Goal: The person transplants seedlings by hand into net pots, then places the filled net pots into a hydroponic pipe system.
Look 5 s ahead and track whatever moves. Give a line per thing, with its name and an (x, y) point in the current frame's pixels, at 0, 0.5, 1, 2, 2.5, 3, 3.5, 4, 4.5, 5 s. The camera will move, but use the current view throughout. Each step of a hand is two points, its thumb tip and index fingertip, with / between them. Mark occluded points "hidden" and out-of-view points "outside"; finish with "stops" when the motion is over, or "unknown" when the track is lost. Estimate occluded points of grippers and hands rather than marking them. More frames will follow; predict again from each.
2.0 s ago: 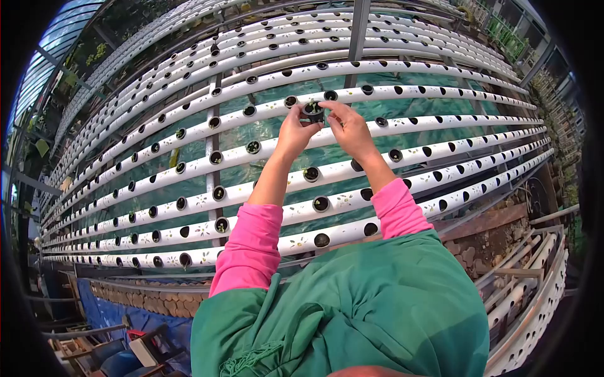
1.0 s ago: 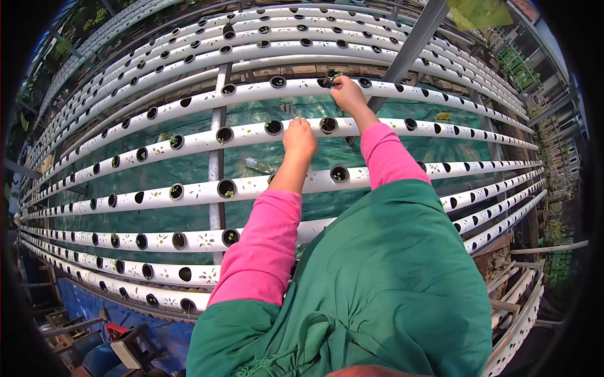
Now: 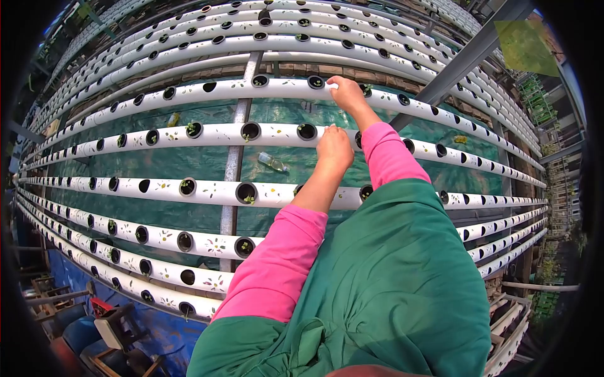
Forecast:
black net pot with seedling: (316, 82) (316, 76) (352, 90) (410, 173) (415, 187) (367, 175) (337, 113) (325, 76) (315, 82) (317, 82)
left hand: (347, 148)/(337, 133) (347, 145)/(338, 132) (348, 148)/(338, 130) (410, 179)/(411, 180) (416, 198)/(413, 197) (376, 191)/(363, 171) (323, 141)/(303, 120) (317, 144)/(295, 110) (311, 145)/(302, 118) (313, 136)/(298, 117)
right hand: (331, 90)/(330, 81) (325, 78)/(324, 74) (364, 97)/(363, 91) (414, 215)/(418, 197) (411, 214)/(417, 203) (383, 190)/(382, 179) (342, 125)/(343, 117) (321, 93)/(326, 81) (314, 97)/(323, 83) (343, 129)/(348, 115)

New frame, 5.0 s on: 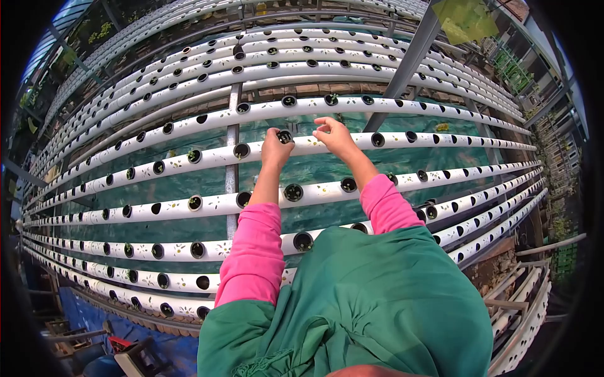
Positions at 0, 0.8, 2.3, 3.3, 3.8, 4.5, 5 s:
black net pot with seedling: (284, 138) (317, 142) (358, 184) (281, 136) (285, 140) stops
black net pot with seedling: (293, 192) (293, 192) (293, 192) (293, 192) (293, 192) (296, 192) (298, 166)
left hand: (292, 145)/(278, 132) (312, 136)/(308, 133) (357, 180)/(350, 170) (292, 145)/(275, 129) (290, 150)/(279, 132) (303, 200)/(296, 175) (297, 159)/(297, 151)
right hand: (314, 133)/(316, 122) (325, 154)/(327, 148) (363, 200)/(364, 197) (325, 160)/(329, 150) (327, 165)/(331, 155) (322, 174)/(325, 164) (322, 178)/(321, 171)

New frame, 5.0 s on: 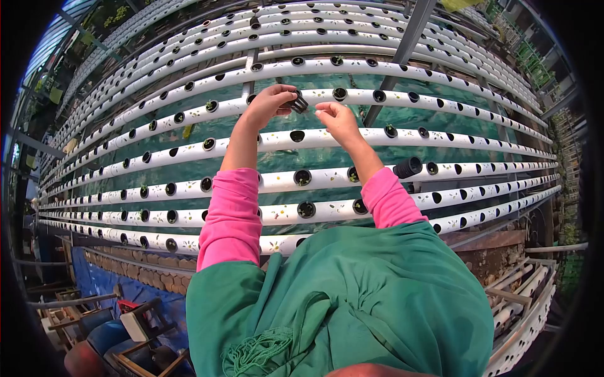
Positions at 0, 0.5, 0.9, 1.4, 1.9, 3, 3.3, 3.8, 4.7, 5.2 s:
black net pot with seedling: (296, 102) (299, 106) (289, 126) (297, 135) stops
black net pot with seedling: (306, 209) (306, 209) (306, 209) (306, 209) (306, 209) (306, 209) (303, 204) (286, 201) (279, 216) (305, 210)
left hand: (294, 94)/(296, 91) (296, 97)/(299, 93) (296, 132)/(286, 116) (299, 138)/(290, 117) (301, 187)/(304, 164) (309, 220)/(299, 197) (308, 217)/(299, 198) (277, 199)/(280, 197) (280, 227)/(280, 204) (295, 201)/(289, 173)
right hand: (317, 113)/(318, 109) (308, 114)/(309, 114) (316, 130)/(321, 121) (323, 134)/(326, 126) (321, 153)/(321, 147) (358, 226)/(356, 218) (370, 233)/(368, 225) (317, 224)/(316, 215) (291, 226)/(287, 214) (314, 220)/(313, 214)

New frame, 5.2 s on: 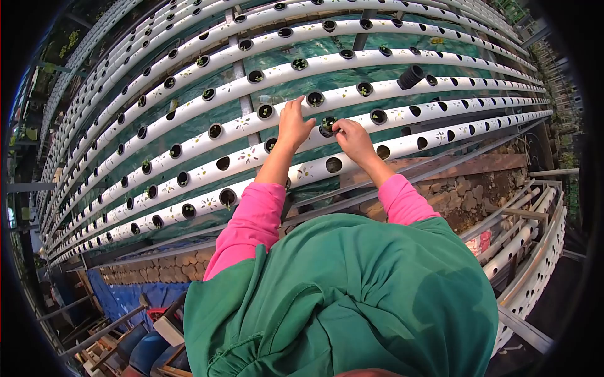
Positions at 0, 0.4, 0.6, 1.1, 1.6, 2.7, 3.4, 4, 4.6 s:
black net pot with seedling: (315, 99) (315, 98) (316, 93) (312, 90) (303, 92) (289, 83) (317, 93) (313, 99) hidden
black net pot with seedling: (265, 111) (265, 111) (265, 111) (265, 111) hidden hidden hidden (265, 110) (254, 93)
left hand: (314, 122)/(302, 96) (320, 110)/(305, 89) (321, 105)/(309, 84) (319, 106)/(308, 74) (311, 108)/(298, 75) (278, 85)/(275, 76) (284, 104)/(263, 91) (272, 118)/(257, 101) (245, 86)/(249, 82)
right hand: (339, 135)/(337, 128) (341, 132)/(337, 124) (351, 112)/(349, 104) (330, 95)/(318, 86) (318, 96)/(306, 88) (310, 96)/(308, 84) (324, 97)/(323, 91) (323, 103)/(320, 94) (268, 100)/(269, 94)

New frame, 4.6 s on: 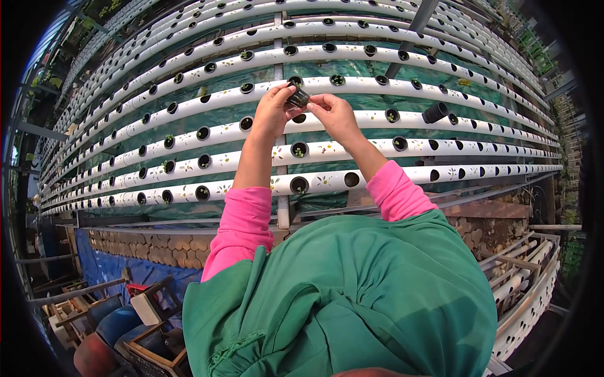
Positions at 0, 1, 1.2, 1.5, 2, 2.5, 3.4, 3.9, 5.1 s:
black net pot with seedling: (297, 96) (297, 106) (300, 114) stops
black net pot with seedling: (299, 150) (299, 150) (299, 150) (299, 150) (294, 143) (285, 134) (300, 148) (255, 134) (298, 150)
left hand: (291, 87)/(294, 85) (310, 119)/(296, 89) (312, 126)/(298, 93) (297, 151)/(289, 124) (301, 152)/(293, 137) (277, 129)/(283, 132) (293, 146)/(295, 147) (247, 134)/(250, 127) (292, 196)/(300, 176)
right hand: (309, 105)/(310, 100) (322, 118)/(322, 109) (317, 122)/(312, 118) (307, 119)/(305, 114) (313, 137)/(311, 128) (296, 146)/(300, 139) (315, 159)/(317, 154) (271, 149)/(272, 140) (302, 158)/(303, 150)

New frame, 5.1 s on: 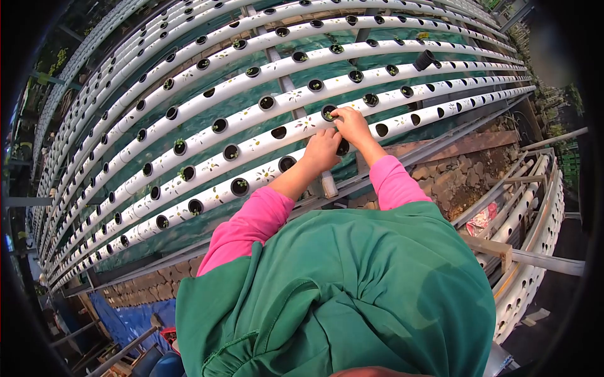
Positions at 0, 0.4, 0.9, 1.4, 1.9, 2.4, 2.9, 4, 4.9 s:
black net pot with seedling: (342, 146) (341, 138) (281, 92) (282, 90) (286, 91) (280, 95) (285, 98) (233, 86) (164, 127)
left hand: (336, 159)/(339, 136) (342, 149)/(341, 132) (268, 87)/(278, 87) (269, 88)/(276, 87) (275, 89)/(282, 88) (268, 91)/(274, 90) (291, 111)/(271, 77) (222, 139)/(206, 126) (178, 131)/(162, 116)
right hand: (335, 120)/(333, 113) (345, 109)/(344, 102) (309, 93)/(306, 83) (296, 99)/(299, 88) (302, 98)/(305, 92) (296, 98)/(296, 92) (303, 104)/(294, 94) (240, 93)/(240, 90) (175, 134)/(168, 130)

